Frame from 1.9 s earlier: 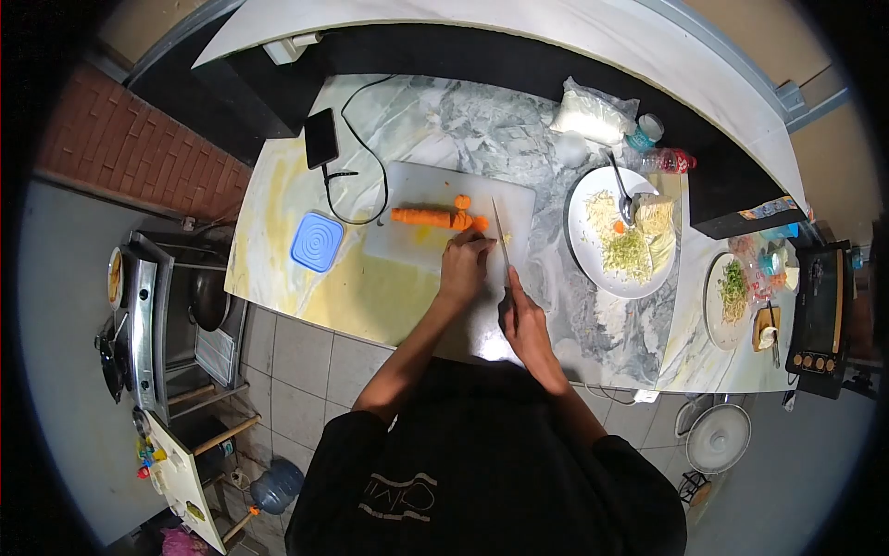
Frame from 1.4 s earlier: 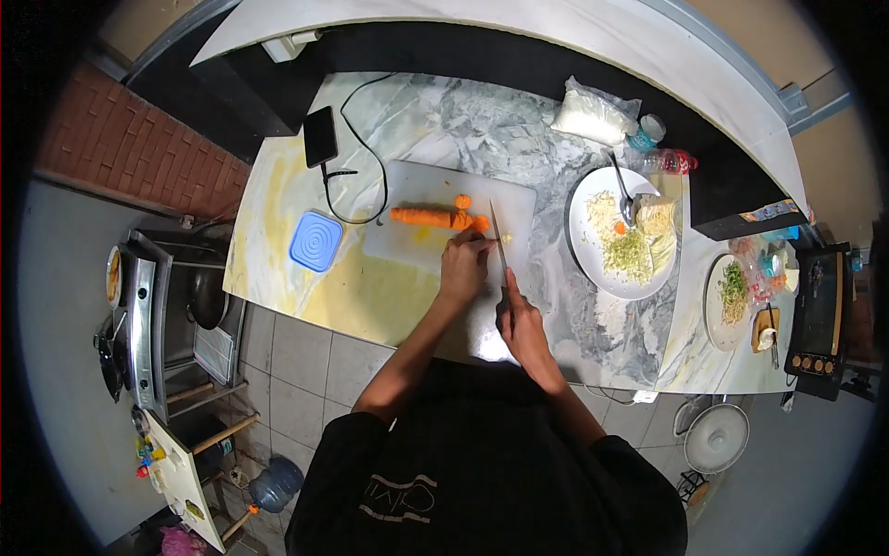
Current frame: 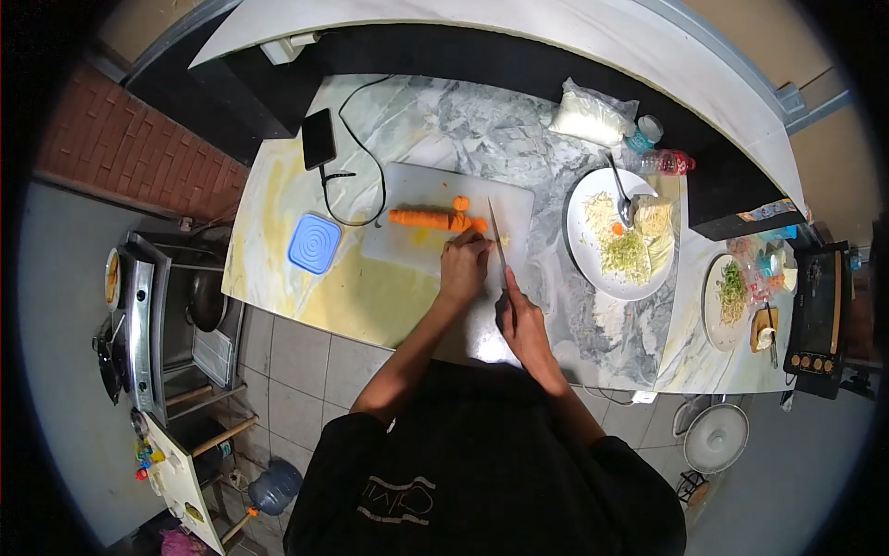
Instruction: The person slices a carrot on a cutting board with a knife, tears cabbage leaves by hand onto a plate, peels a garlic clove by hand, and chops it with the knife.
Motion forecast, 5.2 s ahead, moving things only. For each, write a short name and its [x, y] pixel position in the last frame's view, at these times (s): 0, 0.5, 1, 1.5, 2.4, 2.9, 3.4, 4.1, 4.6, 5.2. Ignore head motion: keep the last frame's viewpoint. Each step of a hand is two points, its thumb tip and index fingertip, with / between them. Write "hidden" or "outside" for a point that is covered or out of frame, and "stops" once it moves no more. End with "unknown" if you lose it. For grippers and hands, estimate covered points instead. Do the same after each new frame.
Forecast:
kitchen knife: [504, 264] [503, 261] [507, 262] [502, 263] [504, 264] [511, 263] [508, 265] [502, 265] [507, 268] [529, 264]
right hand: [512, 307]/[513, 268] [511, 305]/[512, 260] [510, 308]/[517, 264] [504, 309]/[511, 265] [513, 306]/[513, 266] [517, 301]/[517, 264] [516, 303]/[514, 270] [513, 308]/[509, 276] [514, 308]/[514, 272] [535, 296]/[538, 260]

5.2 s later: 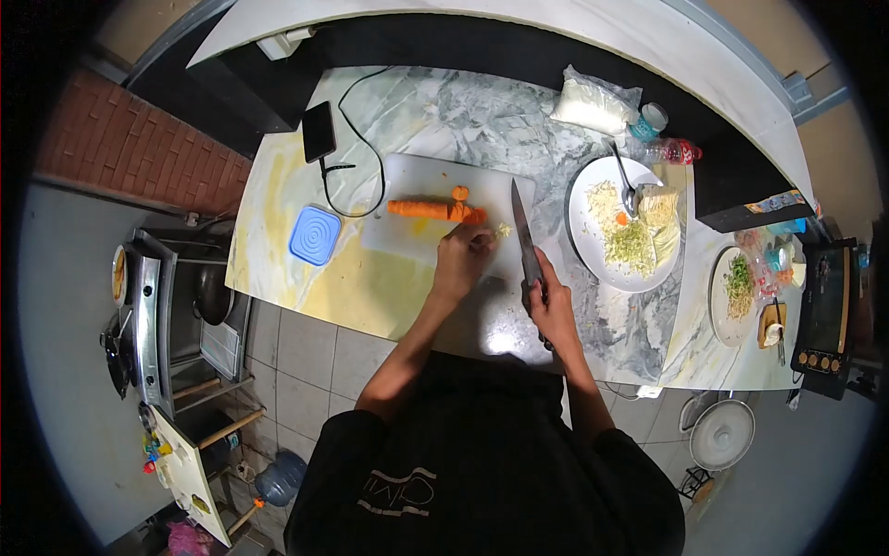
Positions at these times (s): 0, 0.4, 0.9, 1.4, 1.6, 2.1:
kitchen knife: [529, 254] [527, 265] [509, 277] [513, 280] [527, 281] [613, 301]
garlic clove pieces: [503, 231] [503, 231] [497, 233] [502, 230] [521, 226] [638, 242]
left hand: [490, 243]/[488, 236] [503, 258]/[494, 213] [512, 255]/[492, 205] [517, 250]/[491, 199] [531, 247]/[512, 193] [630, 253]/[636, 208]
right hand: [536, 287]/[539, 250] [531, 297]/[535, 259] [517, 311]/[518, 272] [519, 307]/[521, 269] [531, 307]/[535, 269] [603, 329]/[620, 298]

